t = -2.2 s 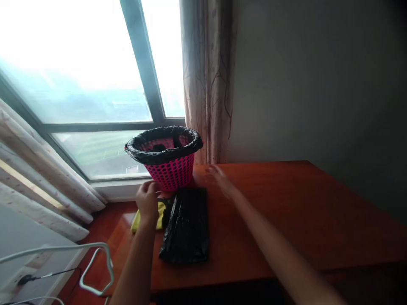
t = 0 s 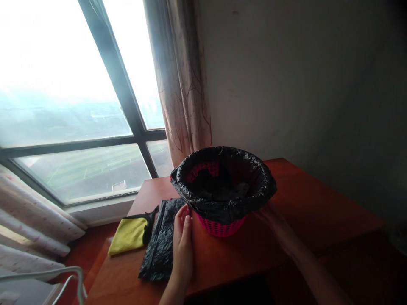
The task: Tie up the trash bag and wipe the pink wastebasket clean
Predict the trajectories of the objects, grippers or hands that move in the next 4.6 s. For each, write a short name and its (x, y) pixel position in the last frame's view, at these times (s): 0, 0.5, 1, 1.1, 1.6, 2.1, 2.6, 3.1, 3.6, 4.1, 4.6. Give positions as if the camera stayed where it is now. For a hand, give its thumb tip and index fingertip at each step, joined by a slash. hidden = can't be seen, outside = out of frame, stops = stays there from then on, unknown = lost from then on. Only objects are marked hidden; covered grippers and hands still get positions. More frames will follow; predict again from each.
left hand: (187, 216)/(187, 206) (195, 230)/(191, 217) (204, 230)/(194, 212) (204, 231)/(194, 213) (200, 231)/(195, 214) (198, 231)/(194, 216) (198, 233)/(195, 217) (176, 204)/(179, 200) (170, 186)/(174, 188) (184, 202)/(187, 212) (171, 203)/(172, 214)

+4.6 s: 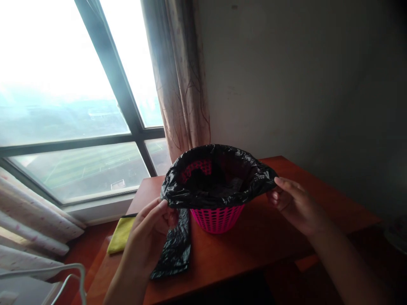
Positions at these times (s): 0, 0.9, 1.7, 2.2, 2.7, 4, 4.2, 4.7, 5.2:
left hand: (170, 201)/(171, 212) (201, 212)/(206, 226) (161, 194)/(160, 206) unknown
right hand: (274, 179)/(277, 191) (258, 198)/(254, 208) (277, 174)/(277, 181) unknown

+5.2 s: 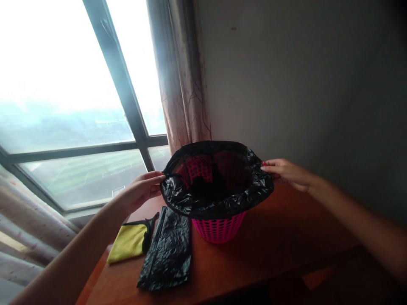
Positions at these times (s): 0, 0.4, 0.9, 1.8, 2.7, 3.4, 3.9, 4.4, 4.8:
black trash bag with red drawstrings: (218, 180) (217, 180) (214, 170) (219, 189) (220, 181) (220, 185) (221, 183) (226, 184) (226, 185)
left hand: (167, 179)/(167, 178) (165, 180)/(164, 182) (166, 96)/(160, 97) unknown
right hand: (260, 170)/(259, 172) (261, 167)/(261, 170) (256, 78)/(258, 85) (216, 170)/(216, 175) (211, 141)/(210, 138) (222, 128)/(221, 125) (219, 130)/(218, 127) (211, 138)/(208, 141) (203, 141)/(201, 142)

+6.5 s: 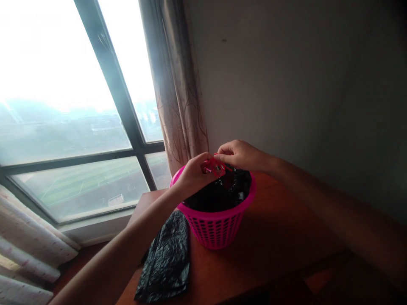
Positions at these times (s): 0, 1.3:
left hand: (222, 172)/(216, 168) (167, 181)/(164, 187)
right hand: (212, 159)/(221, 165) (249, 172)/(250, 173)

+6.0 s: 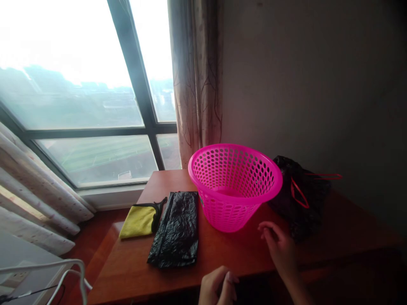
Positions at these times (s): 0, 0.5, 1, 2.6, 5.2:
yellow cloth with black trim: (142, 219) (142, 219) (142, 219) (135, 218) (228, 204)
right hand: (266, 228)/(261, 226) (247, 244)/(241, 242) (195, 269)/(185, 240) (203, 246)/(197, 239) (228, 208)/(223, 189)

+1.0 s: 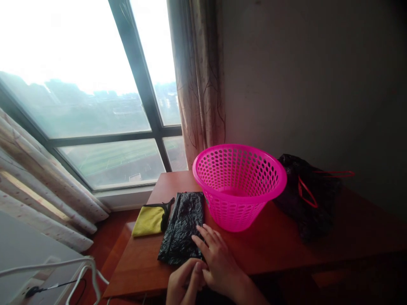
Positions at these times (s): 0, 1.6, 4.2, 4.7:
yellow cloth with black trim: (152, 219) (146, 218) (231, 204) (228, 198)
flat folded black plastic bag: (182, 227) (187, 227) (184, 225) (181, 213)
right hand: (203, 267)/(193, 239) (210, 245)/(204, 238) (231, 208)/(227, 189) (228, 201)/(233, 196)

